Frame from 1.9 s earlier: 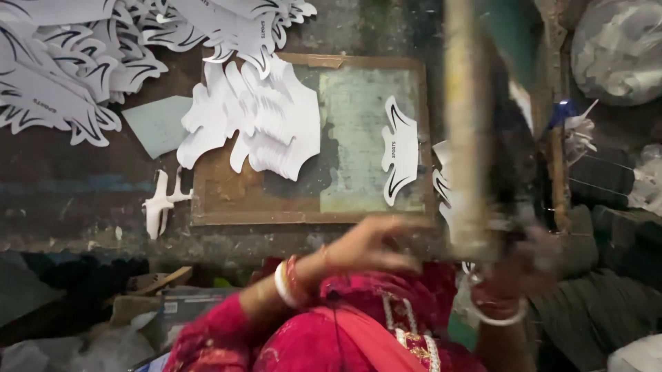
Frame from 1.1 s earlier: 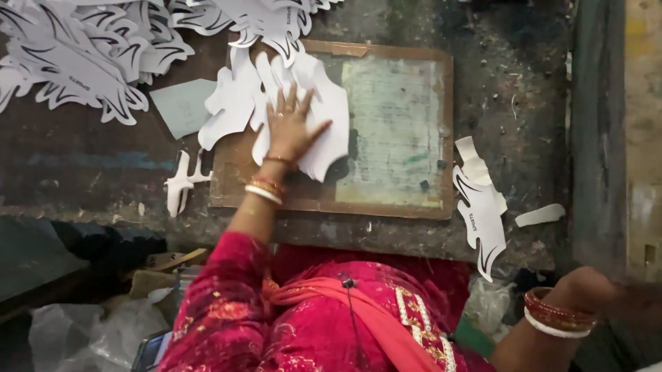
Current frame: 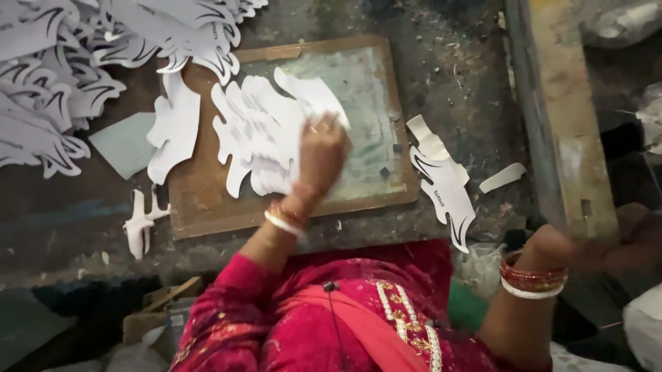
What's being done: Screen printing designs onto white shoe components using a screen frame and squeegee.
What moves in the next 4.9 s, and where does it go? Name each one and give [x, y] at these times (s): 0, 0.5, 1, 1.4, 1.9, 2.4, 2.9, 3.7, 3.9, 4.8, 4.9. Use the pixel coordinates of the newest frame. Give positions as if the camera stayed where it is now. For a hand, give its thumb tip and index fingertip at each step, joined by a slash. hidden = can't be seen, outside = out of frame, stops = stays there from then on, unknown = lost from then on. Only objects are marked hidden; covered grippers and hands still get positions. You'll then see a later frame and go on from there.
wooden screen printing frame: [553, 109] [552, 110] [548, 107] [428, 99] [423, 101] [445, 93] [555, 100] [558, 115] [561, 118] [536, 97] [518, 95]
small squeegee: hidden [625, 183] [613, 167] [391, 184] [367, 107] [446, 203] hidden hidden hidden [603, 153] [579, 155]
white shoe piece: [316, 100] [309, 107] [309, 107] [309, 107] [309, 107] [309, 107] [309, 107] [369, 118] [370, 120] [373, 124] [373, 127]
white shoe piece: hidden [373, 112] [377, 119] [374, 123] [371, 129] [366, 136] [370, 119] hidden hidden hidden hidden
left hand: [349, 143]/[345, 141] [381, 158]/[390, 141] [380, 166]/[395, 150] [357, 221]/[357, 208] [344, 236]/[326, 229] [384, 258]/[384, 228] [347, 100]/[348, 101] [375, 163]/[386, 152] [380, 163]/[391, 152] [385, 183]/[392, 179] [391, 207]/[399, 202]
right hand: [620, 216]/[645, 213] [627, 212]/[652, 206] [613, 202]/[633, 202] [409, 193]/[404, 179] [365, 122]/[356, 113] [443, 218]/[447, 204] [614, 227]/[642, 212] [618, 219]/[646, 215] [627, 218]/[644, 216] [602, 185]/[606, 183] [583, 183]/[584, 182]

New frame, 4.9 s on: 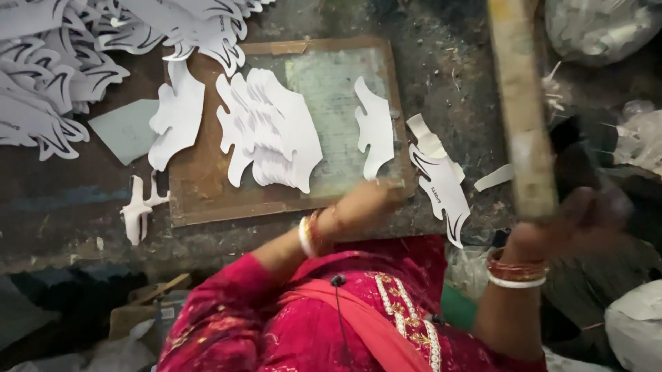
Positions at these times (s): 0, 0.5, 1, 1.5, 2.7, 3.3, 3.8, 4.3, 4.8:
wooden screen printing frame: [522, 103] [422, 107] [426, 106] [492, 98] [544, 118] [540, 117] [518, 110] [430, 108] [427, 108]
small squeegee: [579, 165] [363, 91] [378, 199] [540, 174] [605, 182] [595, 175] [572, 160] [433, 163] [408, 163]
white shoe piece: hidden hidden hidden hidden [370, 95] [373, 118] [371, 123] hidden hidden
left hand: [391, 209]/[399, 205] [343, 234]/[324, 227] [346, 237]/[325, 228] [361, 164]/[359, 149] [377, 141]/[388, 128] [381, 163]/[390, 155] [389, 185]/[391, 180] [344, 229]/[333, 209] [345, 230]/[330, 217]
right hand: [582, 193]/[582, 192] [365, 99]/[361, 89] [381, 210]/[370, 196] [548, 203]/[549, 197] [611, 215]/[617, 215] [602, 206]/[613, 202] [582, 187]/[589, 187] [439, 177]/[439, 166] [409, 163]/[410, 155]

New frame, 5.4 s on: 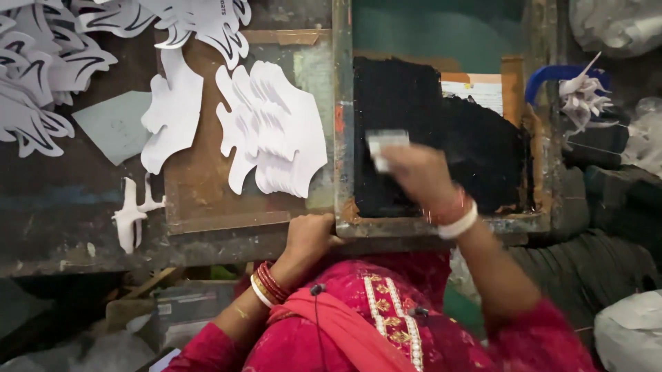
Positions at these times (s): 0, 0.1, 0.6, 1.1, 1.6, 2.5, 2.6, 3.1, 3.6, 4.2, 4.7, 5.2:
wooden screen printing frame: [443, 103] [444, 99] [504, 106] [576, 89] [580, 103] [573, 119] [573, 116] [440, 96] [443, 103] [482, 107] [576, 120] [586, 138]
small squeegee: [387, 148] [389, 193] [532, 197] hidden hidden [634, 195] [629, 191] [388, 180] [383, 119] [506, 212] hidden hidden
white shoe piece: hidden hidden [390, 129] [338, 9] hidden hidden hidden hidden hidden hidden hidden hidden
white shoe piece: hidden hidden hidden hidden [367, 123] [390, 121] [389, 128] [389, 128] [389, 128] [389, 128] [368, 83] hidden
left hand: [345, 240]/[329, 228] [347, 238]/[329, 226] [389, 207]/[395, 172] [328, 49]/[326, 51] [373, 172]/[382, 156] [395, 190]/[405, 175] [400, 234]/[417, 215] [354, 221]/[340, 203] [340, 239]/[324, 226] [388, 236]/[386, 210] [342, 89]/[344, 96] [351, 185]/[360, 167]
right hand: [388, 159]/[380, 153] [390, 200]/[380, 193] [534, 224]/[544, 212] [588, 236]/[626, 218] [596, 216]/[642, 215] [638, 225]/[636, 224] [633, 223]/[637, 219] [402, 192]/[398, 177] [382, 136]/[374, 125] [492, 220]/[493, 206] [617, 236]/[644, 232] [603, 255]/[638, 238]

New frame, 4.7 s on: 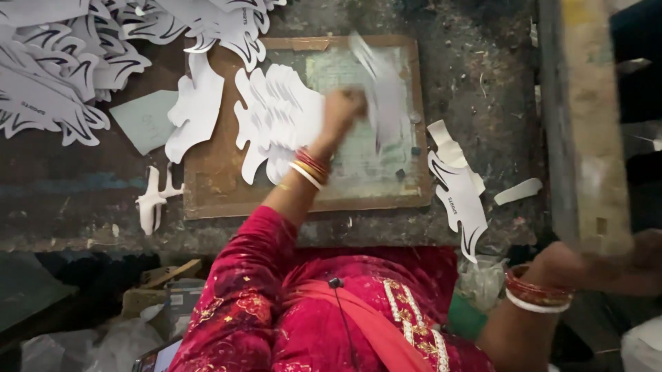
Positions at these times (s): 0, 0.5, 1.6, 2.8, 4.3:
wooden screen printing frame: [584, 124] [595, 142] [606, 150] [450, 101] [526, 112]
small squeegee: hidden hidden hidden [443, 177] [582, 192]
white shoe piece: hidden [322, 141] [395, 120] hidden [393, 128]
left hand: [355, 97]/[357, 103] [361, 186]/[370, 169] [395, 167]/[408, 157] [357, 225]/[338, 213] [375, 144]/[368, 123]
right hand: [629, 240]/[658, 237] [614, 259]/[651, 244] [619, 236]/outside [448, 177]/[450, 172] [575, 220]/[589, 204]

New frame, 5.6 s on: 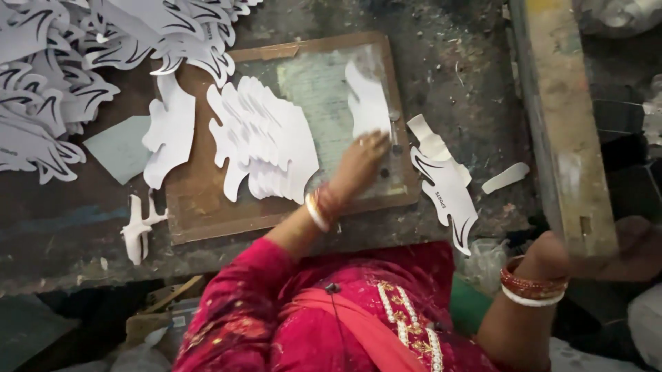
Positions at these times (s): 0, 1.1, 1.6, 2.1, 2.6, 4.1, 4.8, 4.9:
wooden screen printing frame: [559, 119] [546, 103] [428, 94] [427, 94] [474, 95] [557, 113] [446, 85] [427, 87]
small squeegee: hidden [609, 161] [378, 160] [371, 160] [522, 205] hidden [418, 181] [378, 181]
white shoe piece: [369, 105] [372, 121] [372, 123] [373, 127] [373, 132] hidden hidden hidden
left hand: [373, 157]/[387, 138] [385, 168]/[393, 153] [350, 228]/[332, 215] [338, 236]/[322, 228] [384, 230]/[390, 183] [381, 170]/[392, 156] [359, 217]/[365, 214] [347, 217]/[341, 214]
right hand: [615, 227]/[645, 229] [622, 192]/[623, 185] [385, 173]/[377, 159] [373, 171]/[362, 164] [498, 213]/[503, 199] [633, 216]/[621, 219] [432, 199]/[432, 187] [394, 192]/[388, 177]

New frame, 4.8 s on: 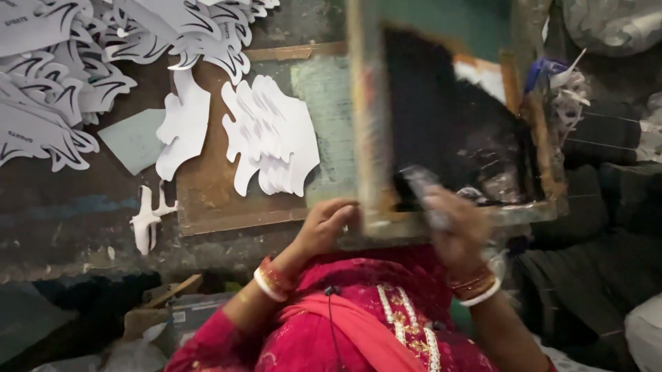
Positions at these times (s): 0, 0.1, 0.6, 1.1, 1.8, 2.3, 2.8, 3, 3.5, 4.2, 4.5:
wooden screen printing frame: [455, 98] [436, 100] [434, 110] [443, 112] [534, 84] hidden hidden hidden hidden [512, 80] [446, 94]
small squeegee: [424, 191] [384, 189] [371, 114] [409, 210] [607, 179] hidden hidden hidden hidden [570, 166] [434, 165]
white shoe piece: hidden hidden hidden hidden hidden [287, 133] [372, 90] [376, 111] [387, 119] [392, 122] hidden
left hand: [363, 224]/[369, 221] [351, 224]/[345, 220] [344, 245]/[326, 234] [361, 254]/[348, 241] [333, 76]/[334, 80] [321, 168]/[314, 162] [389, 135]/[392, 120] [389, 155]/[401, 137] [397, 166]/[404, 153] [407, 198]/[413, 192] [361, 215]/[348, 209]
right hand: [438, 210]/[438, 198] [399, 201]/[394, 186] [374, 123]/[367, 110] [416, 226]/[413, 210] [613, 213]/[618, 210] [392, 78]/[397, 73] unknown

